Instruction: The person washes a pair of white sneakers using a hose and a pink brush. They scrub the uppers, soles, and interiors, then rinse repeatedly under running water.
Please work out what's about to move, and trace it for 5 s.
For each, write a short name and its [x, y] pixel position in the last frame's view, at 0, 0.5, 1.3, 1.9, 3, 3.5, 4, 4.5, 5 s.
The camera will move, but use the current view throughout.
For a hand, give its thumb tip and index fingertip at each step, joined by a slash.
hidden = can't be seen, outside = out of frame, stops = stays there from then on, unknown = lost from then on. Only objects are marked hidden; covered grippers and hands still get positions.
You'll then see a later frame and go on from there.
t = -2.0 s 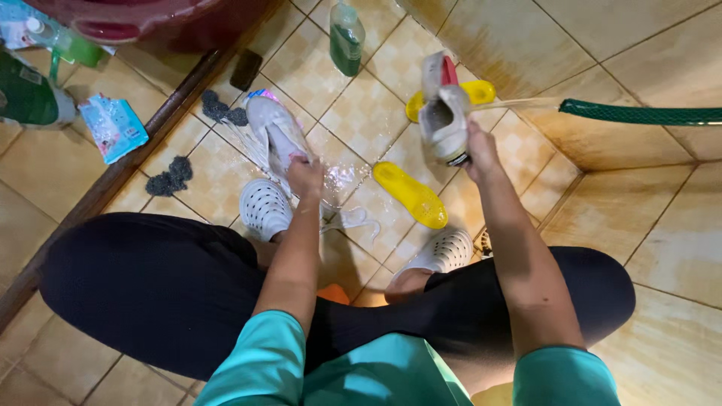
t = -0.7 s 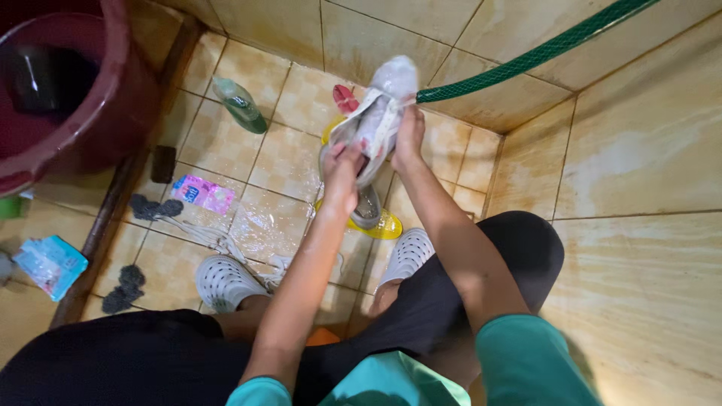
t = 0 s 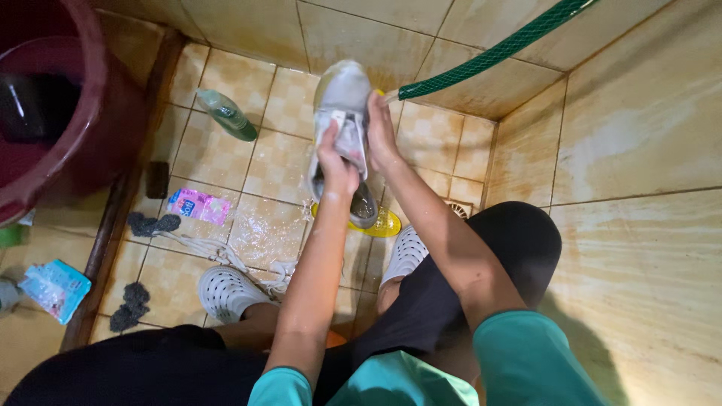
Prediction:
white sneaker: [341, 124] [337, 155] [334, 134] [326, 156] [361, 133] [370, 103] [360, 111] [346, 113] [342, 112]
left hand: [333, 121]/[346, 112] [365, 149]/[364, 139] [286, 139]/[332, 120] [303, 153]/[315, 142] [371, 134]/[375, 134] [307, 83]/[354, 83] [359, 122]/[364, 118] [344, 111]/[359, 110] [327, 111]/[338, 112]
right hand: [378, 95]/[365, 92] [368, 102]/[374, 71] [324, 172]/[319, 136] [434, 216]/[431, 177] [401, 104]/[407, 107] [430, 109]/[432, 106] [420, 95]/[415, 83] [365, 125]/[363, 102] [388, 98]/[396, 98]

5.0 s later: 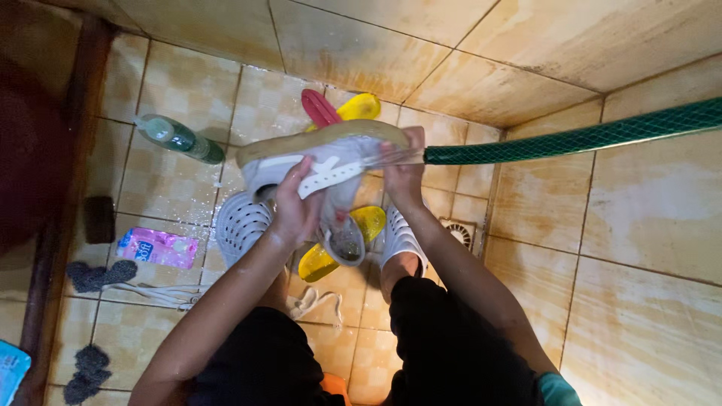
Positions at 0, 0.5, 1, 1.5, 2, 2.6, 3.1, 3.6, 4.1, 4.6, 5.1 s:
white sneaker: [324, 160] [333, 169] [340, 152] [329, 155] [342, 153] [349, 155] [345, 159] [353, 168] [347, 203] [335, 146] [355, 149]
left hand: [304, 159]/[318, 156] [293, 155]/[340, 165] [298, 205]/[291, 144] [260, 151]/[330, 149] [269, 157]/[335, 155] [311, 162]/[330, 152] [342, 191]/[365, 179] [329, 164]/[350, 168] [341, 198]/[356, 200] [306, 158]/[331, 151] [370, 194]/[358, 159]
right hand: [386, 141]/[397, 140] [338, 164]/[335, 141] [305, 218]/[311, 160] [339, 241]/[321, 219] [318, 213]/[328, 168] [364, 182]/[375, 155] [380, 150]/[374, 144] [337, 190]/[346, 145] [376, 179]/[364, 158] [352, 176]/[361, 158] [389, 151]/[364, 155]

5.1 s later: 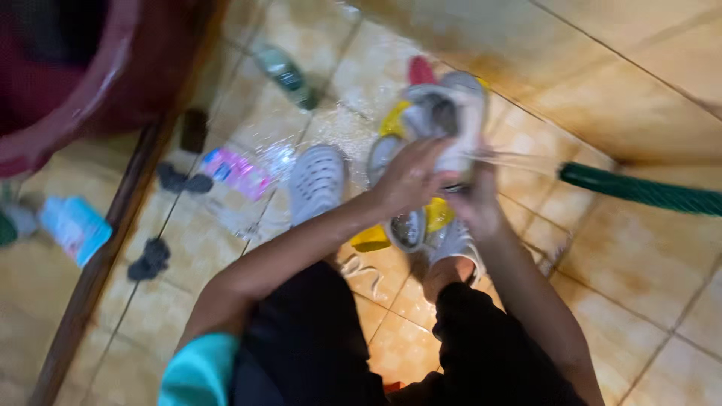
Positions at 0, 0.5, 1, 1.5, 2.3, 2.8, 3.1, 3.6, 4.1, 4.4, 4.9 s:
white sneaker: [449, 124] [420, 126] [369, 109] [396, 112] [428, 108] [440, 124] [451, 119] [456, 127] [403, 122] [390, 130] [378, 139]
pink scrub brush: [421, 72] [421, 72] [421, 72] [428, 90] [456, 125] [501, 137] [550, 131] [517, 161] [461, 129] [436, 144] [455, 126]
left hand: [453, 175]/[453, 136] [457, 193]/[453, 153] [381, 94]/[382, 95] [419, 117]/[416, 104] [403, 95]/[428, 89] [429, 118]/[452, 127] [447, 132]/[459, 133] [438, 131]/[457, 127] [366, 105]/[391, 96] [346, 121]/[371, 110] [336, 141]/[358, 131]
right hand: [483, 135]/[453, 132] [472, 144]/[435, 146] [422, 144]/[439, 117] [413, 113]/[426, 108] [432, 145]/[431, 142] [453, 147]/[462, 146] [489, 150]/[492, 143] [459, 176]/[463, 171] [431, 139]/[431, 139] [406, 153]/[409, 138] [410, 139]/[410, 123]

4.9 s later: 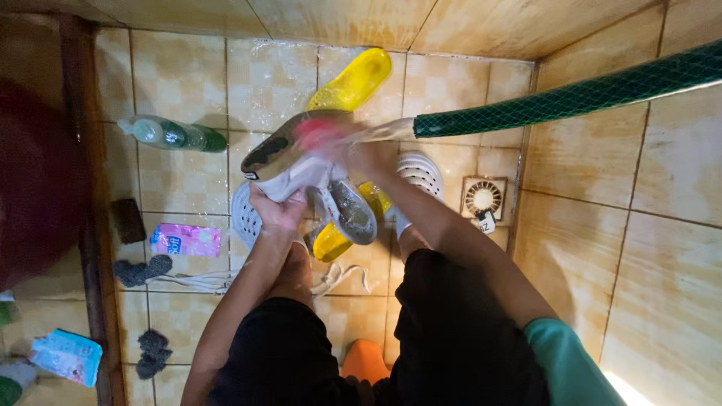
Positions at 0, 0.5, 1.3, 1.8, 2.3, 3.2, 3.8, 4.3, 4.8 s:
white sneaker: [298, 153] [301, 153] [335, 159] [335, 172] [321, 161] [320, 156] [316, 154] [316, 155] [311, 149]
pink scrub brush: [320, 134] [357, 121] [375, 125] [352, 183] [343, 132] [330, 158] [306, 160] [341, 151] [324, 134]
left hand: [256, 173]/[275, 154] [258, 173]/[278, 153] [322, 155]/[329, 150] [325, 190]/[334, 180] [291, 166]/[304, 163] [279, 164]/[299, 157] [281, 162]/[298, 156] [276, 163]/[294, 159] [268, 151]/[284, 145]
right hand: [315, 147]/[310, 132] [339, 132]/[340, 122] [372, 128]/[375, 128] [342, 186]/[344, 173] [326, 159]/[321, 146] [331, 168]/[329, 158] [310, 170]/[308, 161] [330, 166]/[324, 159] [316, 152]/[315, 136]

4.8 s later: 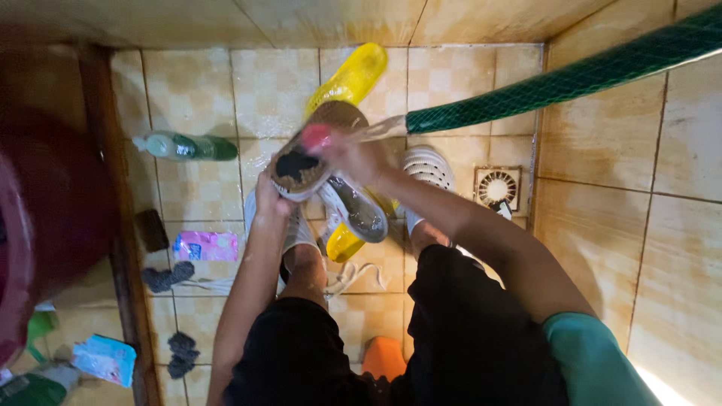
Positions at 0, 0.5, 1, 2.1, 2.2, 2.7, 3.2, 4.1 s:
white sneaker: [318, 151] [329, 144] [343, 143] [316, 150] [318, 153] [326, 158] [317, 159] [328, 154]
pink scrub brush: [319, 139] [311, 162] [355, 135] [328, 141] [329, 141] [358, 103] [337, 133] [364, 129]
left hand: [277, 157]/[292, 149] [278, 148]/[301, 143] [337, 147]/[333, 133] [270, 155]/[291, 148] [273, 154]/[292, 148] [294, 167]/[305, 161] [277, 168]/[293, 160] [309, 142]/[301, 142]
right hand: [321, 155]/[319, 139] [318, 175]/[317, 160] [351, 163]/[356, 152] [321, 149]/[330, 122] [319, 147]/[337, 118] [344, 107]/[353, 88] [333, 150]/[327, 123] [351, 142]/[355, 120]

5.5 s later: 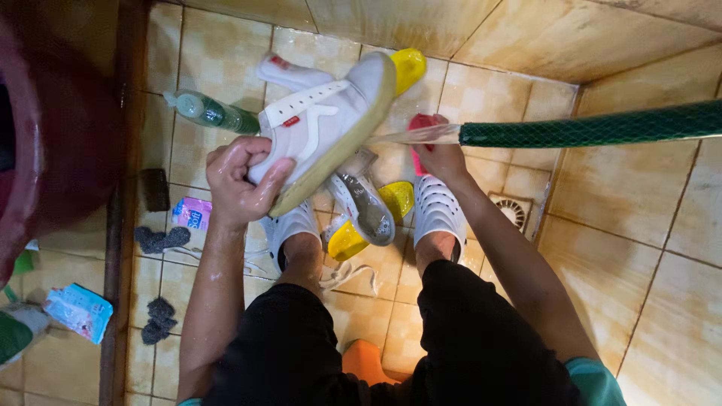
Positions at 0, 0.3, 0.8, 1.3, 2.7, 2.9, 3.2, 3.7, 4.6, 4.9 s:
white sneaker: [325, 126] [324, 123] [329, 134] [282, 69] [291, 68] stops
white sneaker: [361, 203] [361, 203] [361, 203] [361, 203] [327, 165] [326, 154] [332, 143] [338, 134] [347, 130] [344, 133]
pink scrub brush: [423, 140] [409, 127] [390, 119] [383, 132] [365, 141] [375, 134] [365, 132] [384, 128] [383, 130] [376, 118]
left hand: [287, 162]/[272, 151] [278, 141]/[274, 134] [352, 165]/[341, 102] [317, 120]/[328, 104] [285, 150]/[311, 145] [247, 155]/[313, 141] [307, 133]/[331, 121] [299, 123]/[327, 115] [317, 121]/[330, 127] [318, 119]/[326, 123]
right hand: [413, 141]/[418, 125] [395, 139]/[402, 120] [386, 112]/[339, 143] [367, 160]/[389, 127] [383, 134]/[382, 120] [370, 136]/[372, 128] [373, 149]/[378, 116] [373, 145]/[390, 99] [375, 153]/[398, 105] [365, 154]/[372, 130]

